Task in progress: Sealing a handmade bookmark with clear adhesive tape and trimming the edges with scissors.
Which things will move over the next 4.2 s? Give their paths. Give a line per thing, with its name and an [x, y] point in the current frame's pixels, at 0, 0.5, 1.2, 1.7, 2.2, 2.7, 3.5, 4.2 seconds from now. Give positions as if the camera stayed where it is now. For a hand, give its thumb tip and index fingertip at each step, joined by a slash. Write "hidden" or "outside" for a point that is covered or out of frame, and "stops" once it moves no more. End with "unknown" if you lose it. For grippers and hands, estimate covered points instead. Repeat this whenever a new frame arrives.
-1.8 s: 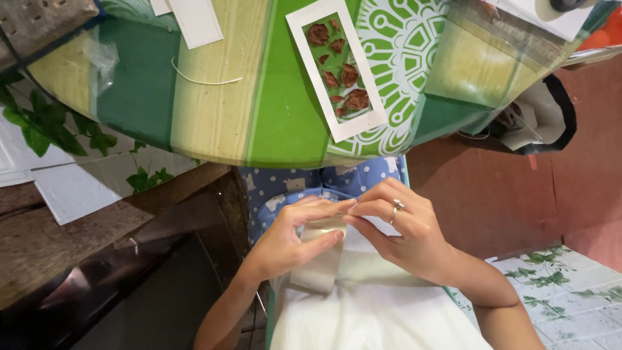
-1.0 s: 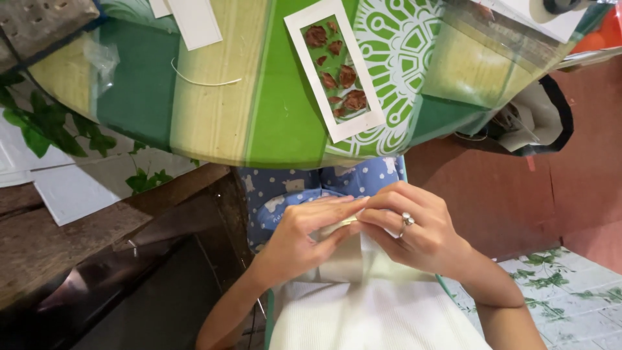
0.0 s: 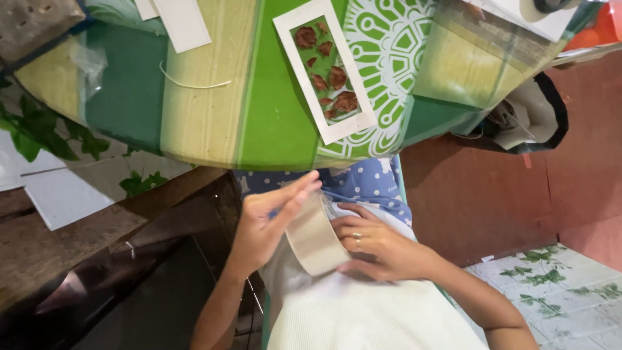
roll of clear adhesive tape: [316, 236] [364, 245] [374, 247] [376, 250] [372, 251] [395, 269] [393, 270] [388, 231]
left hand: [303, 198]/[316, 176] [332, 197]/[355, 157] [346, 196]/[371, 157] [348, 178]/[359, 143] [339, 179]/[348, 152] [334, 202]/[344, 182] [370, 210]/[367, 196] [355, 160]/[358, 148]
right hand: [337, 271]/[345, 259] [403, 291]/[382, 269] [410, 296]/[393, 276] [409, 306]/[401, 286] [404, 309]/[392, 282] [437, 337]/[412, 306] [434, 328]/[411, 296] [422, 280]/[412, 257]

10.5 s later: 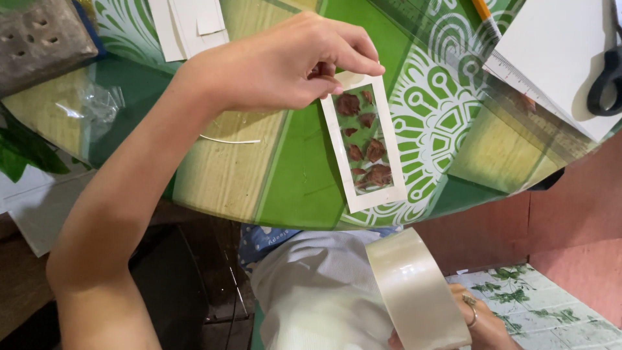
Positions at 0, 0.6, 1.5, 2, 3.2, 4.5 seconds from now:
roll of clear adhesive tape: [416, 290] [414, 282] stops
right hand: [393, 349]/[411, 310] [445, 334]/[417, 287] [444, 326]/[417, 284] stops

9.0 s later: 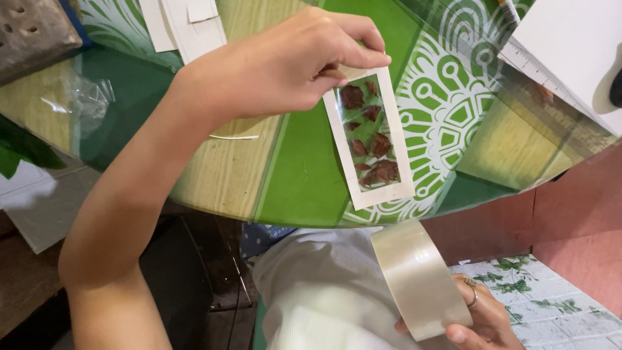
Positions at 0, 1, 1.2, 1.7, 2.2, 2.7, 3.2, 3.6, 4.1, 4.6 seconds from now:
left hand: [330, 75]/[385, 68] [332, 73]/[374, 68] [332, 74]/[378, 69] [342, 73]/[379, 69] [335, 77]/[383, 69] [352, 77]/[378, 70] [363, 84]/[361, 77] [359, 84]/[361, 79] [351, 85]/[368, 73] [337, 85]/[387, 44]
right hand: [448, 333]/[425, 286] [456, 326]/[433, 278] [458, 323]/[433, 276] [468, 316]/[433, 271] [468, 315]/[431, 277] [466, 312]/[431, 271] stops

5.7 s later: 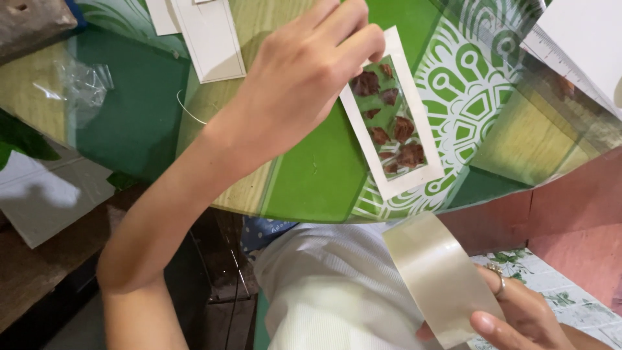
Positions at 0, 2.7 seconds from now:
roll of clear adhesive tape: [442, 279] [569, 109]
left hand: [364, 56]/[368, 54] [381, 184]/[345, 71]
right hand: [479, 320]/[444, 276] [576, 206]/[589, 211]

